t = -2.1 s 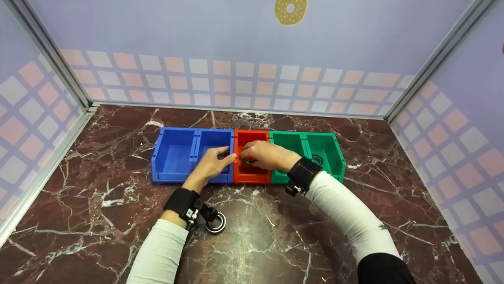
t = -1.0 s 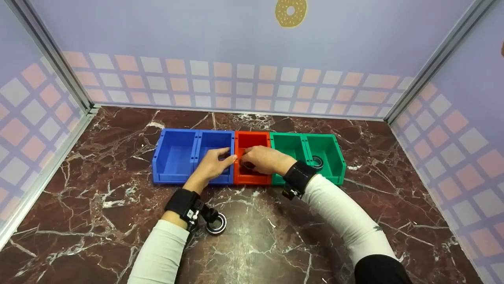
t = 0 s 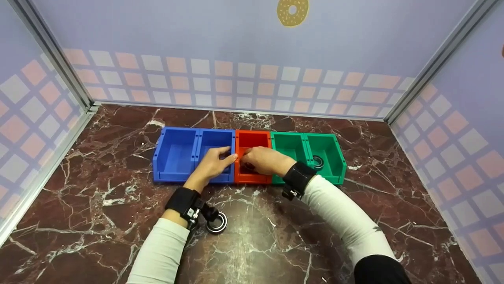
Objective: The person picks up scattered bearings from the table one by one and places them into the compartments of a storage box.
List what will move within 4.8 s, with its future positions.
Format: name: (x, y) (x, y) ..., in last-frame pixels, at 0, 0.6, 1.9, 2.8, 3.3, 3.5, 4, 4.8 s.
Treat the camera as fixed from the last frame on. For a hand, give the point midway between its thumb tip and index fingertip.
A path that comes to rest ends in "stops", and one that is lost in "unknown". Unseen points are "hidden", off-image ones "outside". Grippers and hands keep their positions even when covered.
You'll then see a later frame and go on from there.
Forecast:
left hand: (231, 148) (231, 147) (231, 148) (231, 147) (228, 146) (227, 151) (228, 184) (226, 224)
right hand: (246, 163) (246, 164) (300, 152) (303, 156) stops

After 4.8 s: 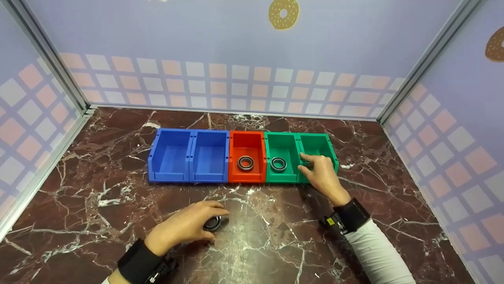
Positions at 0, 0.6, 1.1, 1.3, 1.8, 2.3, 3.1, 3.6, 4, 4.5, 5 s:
black and silver ring bearing: (212, 222) (212, 223) (212, 223) (212, 223) (213, 224) (213, 218) (212, 211) (212, 206) (211, 200) (211, 193) (212, 187)
left hand: (220, 223) (215, 224) (214, 225) (214, 225) (214, 227) (215, 221) (216, 213) (215, 208) (216, 200) (216, 195) (217, 187)

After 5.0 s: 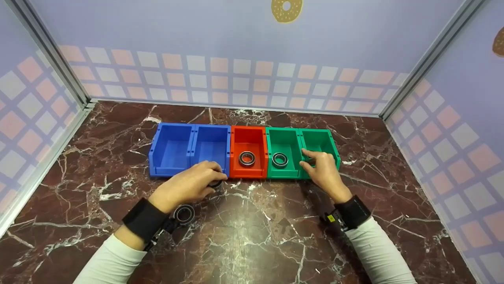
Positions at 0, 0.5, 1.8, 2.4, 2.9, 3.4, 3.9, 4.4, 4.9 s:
black and silver ring bearing: (213, 182) (213, 178) (214, 158) (215, 152) (216, 149) (217, 148) (216, 150) (215, 152) (216, 154)
left hand: (218, 182) (217, 179) (218, 158) (218, 155) (222, 149) (221, 147) (219, 147) (218, 152) (216, 156)

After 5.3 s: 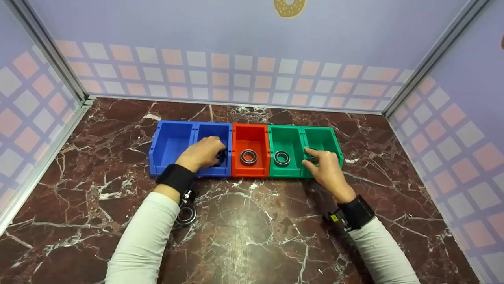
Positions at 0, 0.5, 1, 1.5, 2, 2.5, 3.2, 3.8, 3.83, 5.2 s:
left hand: (217, 155) (216, 155) (216, 156) (216, 156) (217, 155) (218, 151) (210, 172) (205, 198) (204, 198) (194, 214)

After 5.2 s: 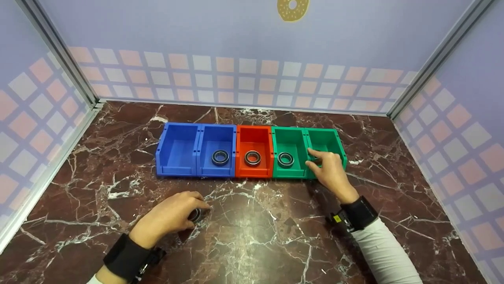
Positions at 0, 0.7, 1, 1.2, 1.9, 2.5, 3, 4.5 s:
black and silver ring bearing: (191, 214) (191, 215) (191, 215) (191, 214) (194, 207) (193, 199) (194, 195) (188, 181)
left hand: (199, 213) (194, 215) (195, 216) (195, 215) (196, 210) (197, 200) (198, 196) (193, 180)

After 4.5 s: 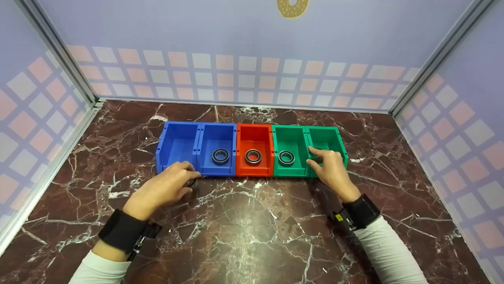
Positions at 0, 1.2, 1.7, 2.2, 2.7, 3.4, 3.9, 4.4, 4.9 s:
black and silver ring bearing: (188, 181) (180, 167) (180, 161) (181, 156) (181, 154) (182, 152) (183, 154) stops
left hand: (193, 180) (183, 165) (183, 160) (185, 155) (184, 151) (185, 149) (186, 151) stops

